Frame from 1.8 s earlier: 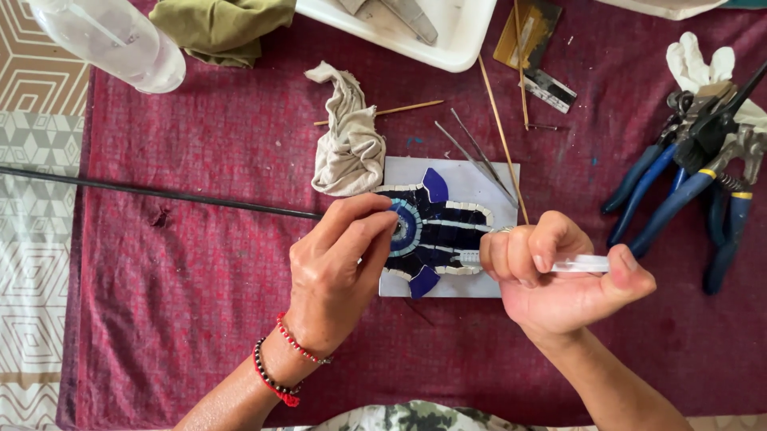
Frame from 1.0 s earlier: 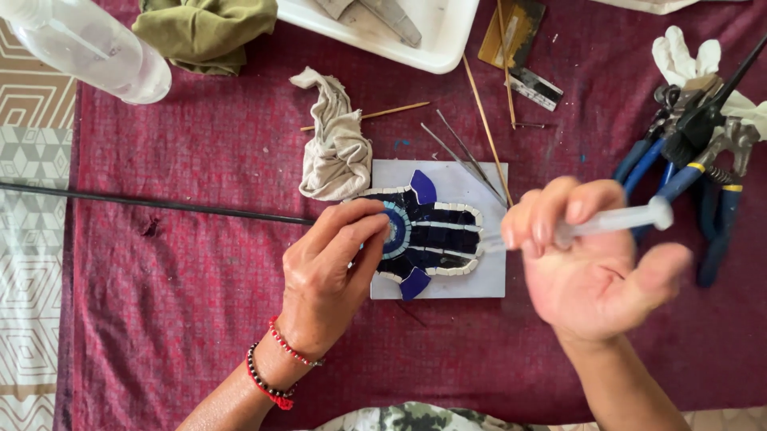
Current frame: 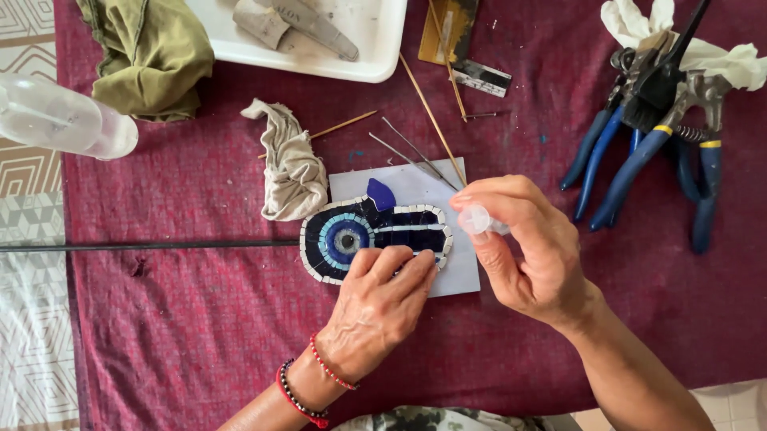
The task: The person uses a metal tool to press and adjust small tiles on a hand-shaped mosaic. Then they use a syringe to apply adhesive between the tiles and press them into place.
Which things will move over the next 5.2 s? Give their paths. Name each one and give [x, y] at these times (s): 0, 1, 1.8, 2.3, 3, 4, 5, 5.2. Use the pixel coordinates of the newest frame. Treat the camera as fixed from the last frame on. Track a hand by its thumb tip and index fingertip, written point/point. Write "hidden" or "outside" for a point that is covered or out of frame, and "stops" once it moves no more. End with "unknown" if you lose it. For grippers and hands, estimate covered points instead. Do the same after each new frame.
clear plastic syringe: [483, 221] [510, 272] [500, 271] [496, 274] stops
left hand: [425, 276]/[433, 266] [406, 285]/[403, 277] [402, 292]/[410, 292] [378, 273]/[386, 242] [393, 244]/[386, 224] [404, 277]/[417, 248] [399, 280]/[410, 256] [396, 281]/[409, 256]
right hand: [478, 227]/[467, 207] [455, 288]/[487, 297] [453, 279]/[451, 280] [452, 290]/[469, 298] [447, 281]/[466, 293] [450, 286]/[467, 293] [445, 282]/[466, 292] [444, 284]/[467, 295]

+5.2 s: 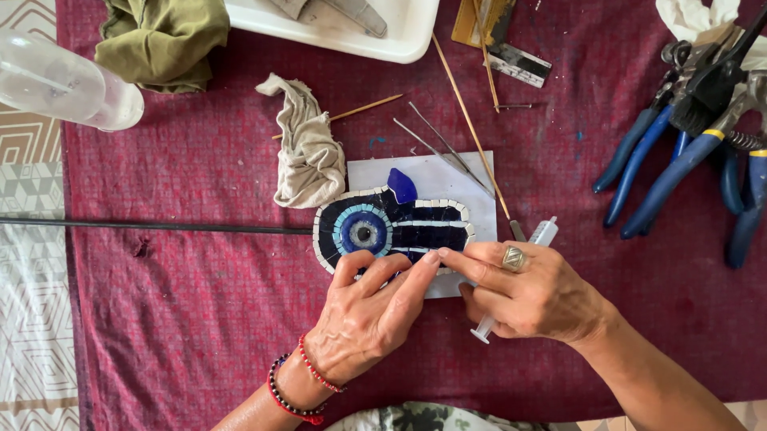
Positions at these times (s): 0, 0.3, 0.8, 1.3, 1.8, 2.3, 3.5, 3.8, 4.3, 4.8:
clear plastic syringe: [515, 279] [513, 282] [507, 290] [523, 275] [505, 284] [502, 296] [494, 301] [512, 299] stops
left hand: [414, 280]/[431, 256] [413, 279]/[432, 255] [413, 283]/[428, 259] [420, 280]/[421, 268] [422, 288]/[427, 276] [437, 310]/[443, 286] [414, 273]/[417, 248] [411, 274]/[412, 253] [415, 262]/[438, 233] [416, 256]/[434, 225]
right hand: [464, 287]/[488, 299] [457, 293]/[482, 303] [453, 297]/[468, 307] [471, 275]/[494, 288] [452, 287]/[474, 299] [435, 285]/[438, 281] [442, 298]/[453, 309] [456, 301]/[476, 309] [449, 293]/[475, 300] [449, 299]/[473, 305]

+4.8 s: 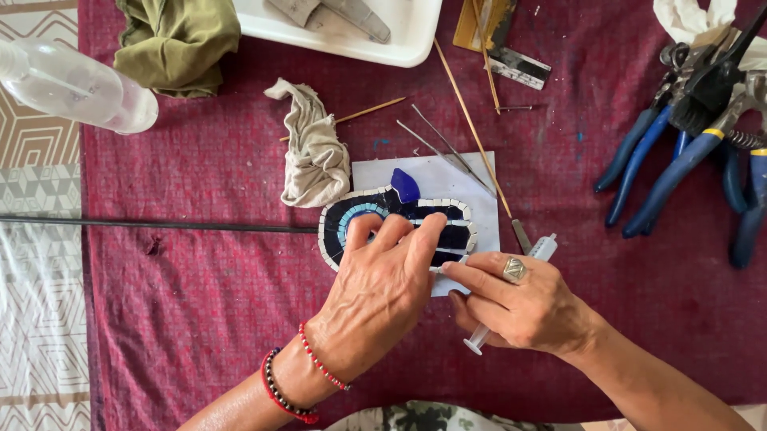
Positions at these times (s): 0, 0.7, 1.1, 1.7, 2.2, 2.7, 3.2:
left hand: [421, 252]/[437, 222] [419, 260]/[441, 222] [424, 250]/[442, 242] [425, 257]/[441, 227] [417, 259]/[437, 255] [425, 245]/[440, 256] [426, 256]/[441, 246]

